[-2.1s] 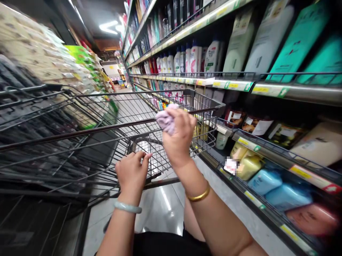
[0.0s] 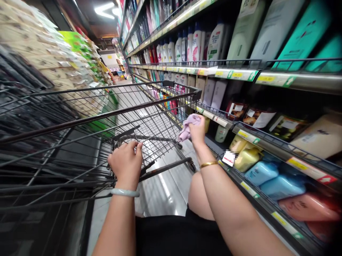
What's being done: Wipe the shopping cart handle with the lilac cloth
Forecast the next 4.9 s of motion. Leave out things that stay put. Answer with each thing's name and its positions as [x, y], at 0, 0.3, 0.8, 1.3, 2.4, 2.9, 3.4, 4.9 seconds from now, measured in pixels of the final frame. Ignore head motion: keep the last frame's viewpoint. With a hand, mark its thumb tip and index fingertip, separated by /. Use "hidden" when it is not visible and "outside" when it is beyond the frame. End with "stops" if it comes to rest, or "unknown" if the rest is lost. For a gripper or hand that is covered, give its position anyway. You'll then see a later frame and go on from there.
lilac cloth: [188, 127] [176, 131] [165, 136] [158, 140] [176, 130] [177, 131] [183, 129] [163, 143]
black wire shopping cart: [115, 124] [125, 124] [133, 122] [129, 121] [120, 125] [122, 123] [122, 124] [119, 125]
left hand: [140, 143]/[137, 147] [141, 142]/[137, 145] [143, 142]/[138, 144] [141, 143]/[137, 145] [138, 145]/[139, 145] [138, 143]/[138, 145] [139, 143]/[139, 144] [139, 143]/[142, 137]
right hand: [189, 125]/[194, 116] [177, 130]/[180, 121] [167, 132]/[169, 123] [162, 136]/[161, 127] [175, 131]/[177, 122] [177, 133]/[179, 123] [181, 131]/[184, 122] [164, 142]/[169, 133]

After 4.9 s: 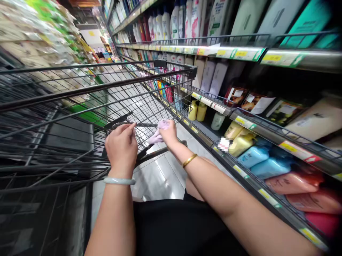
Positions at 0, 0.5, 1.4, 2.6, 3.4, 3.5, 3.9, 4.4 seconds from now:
lilac cloth: [160, 130] [156, 130] [136, 133] [87, 122] [53, 133] [47, 143] [84, 138] [103, 133]
black wire shopping cart: [110, 108] [98, 111] [89, 111] [84, 109] [82, 111] [80, 111] [73, 111] [76, 113]
left hand: [134, 129]/[137, 123] [108, 133]/[111, 127] [90, 141]/[94, 140] [63, 147]/[47, 143] [80, 147]/[71, 146] unknown
right hand: [161, 129]/[166, 120] [156, 129]/[162, 122] [138, 130]/[144, 121] [107, 128]/[92, 117] [80, 132]/[49, 126] [78, 139]/[47, 140] [106, 138]/[86, 133] [108, 135]/[96, 132]

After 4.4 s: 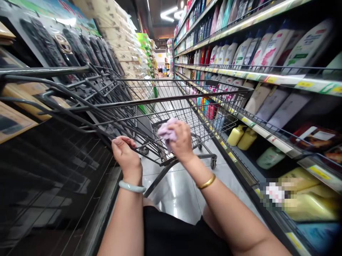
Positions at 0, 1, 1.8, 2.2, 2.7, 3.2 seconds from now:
lilac cloth: [167, 132] [179, 140] [179, 155] [185, 135] [169, 128] [186, 70]
black wire shopping cart: [160, 114] [161, 113] [160, 112] [162, 112] [164, 112] [168, 112]
left hand: [113, 138]/[124, 141] [115, 137]/[130, 142] [119, 135]/[134, 142] [122, 135]/[135, 141] [137, 142]/[150, 150] [154, 151]/[164, 161]
right hand: [169, 136]/[164, 130] [179, 140]/[174, 135] [184, 151]/[179, 145] [185, 139]/[183, 131] [176, 134]/[170, 125] [187, 87]/[181, 78]

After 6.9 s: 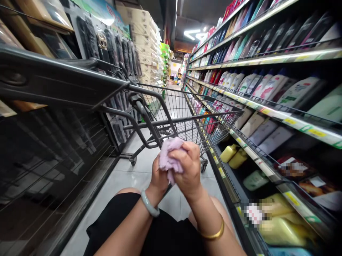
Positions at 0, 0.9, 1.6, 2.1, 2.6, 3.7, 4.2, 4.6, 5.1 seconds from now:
lilac cloth: [170, 156] [175, 179] [180, 160] [190, 148] [183, 140] [170, 132] [183, 137] [221, 77] [262, 125]
black wire shopping cart: hidden [180, 125] [181, 120] [180, 120] [178, 120] hidden [166, 206] [186, 175] [180, 146]
right hand: [173, 162]/[170, 158] [179, 168]/[179, 162] [183, 162]/[183, 154] [190, 149]/[194, 143] [184, 144]/[186, 137] [168, 116]/[164, 113] [183, 117]/[181, 115] [240, 38]/[223, 13] unknown

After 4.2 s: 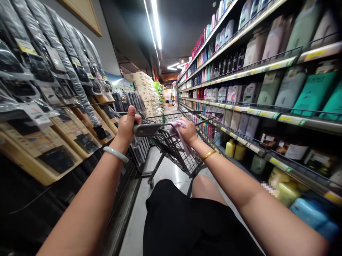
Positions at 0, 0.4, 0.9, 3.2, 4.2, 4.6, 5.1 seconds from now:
lilac cloth: [181, 133] [180, 113] [190, 120] hidden [215, 106] [213, 111] [215, 106]
black wire shopping cart: [176, 142] [182, 140] [180, 138] [183, 134] [186, 135] stops
left hand: [131, 106]/[139, 127] [166, 104]/[168, 120] [164, 109]/[160, 119] [180, 108]/[173, 115] [184, 108]/[175, 116] stops
right hand: [178, 125]/[177, 124] [180, 106]/[176, 104] [185, 109]/[178, 107] unknown

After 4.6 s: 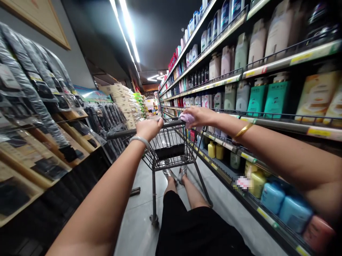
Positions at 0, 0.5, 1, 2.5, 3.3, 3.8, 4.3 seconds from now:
lilac cloth: [188, 119] [189, 115] [186, 115] [159, 124] [156, 124] [147, 127] [147, 129]
left hand: [162, 119]/[155, 128] [162, 118]/[156, 126] [161, 119]/[157, 125] [150, 123]/[145, 129] [140, 126]/[136, 133] [142, 126]/[139, 134] [140, 128]/[138, 137]
right hand: [188, 128]/[183, 114] [181, 115]/[186, 113] [180, 114]/[184, 113] [156, 119]/[159, 120] [150, 122]/[154, 120] [145, 124]/[146, 121] [145, 126]/[147, 120]

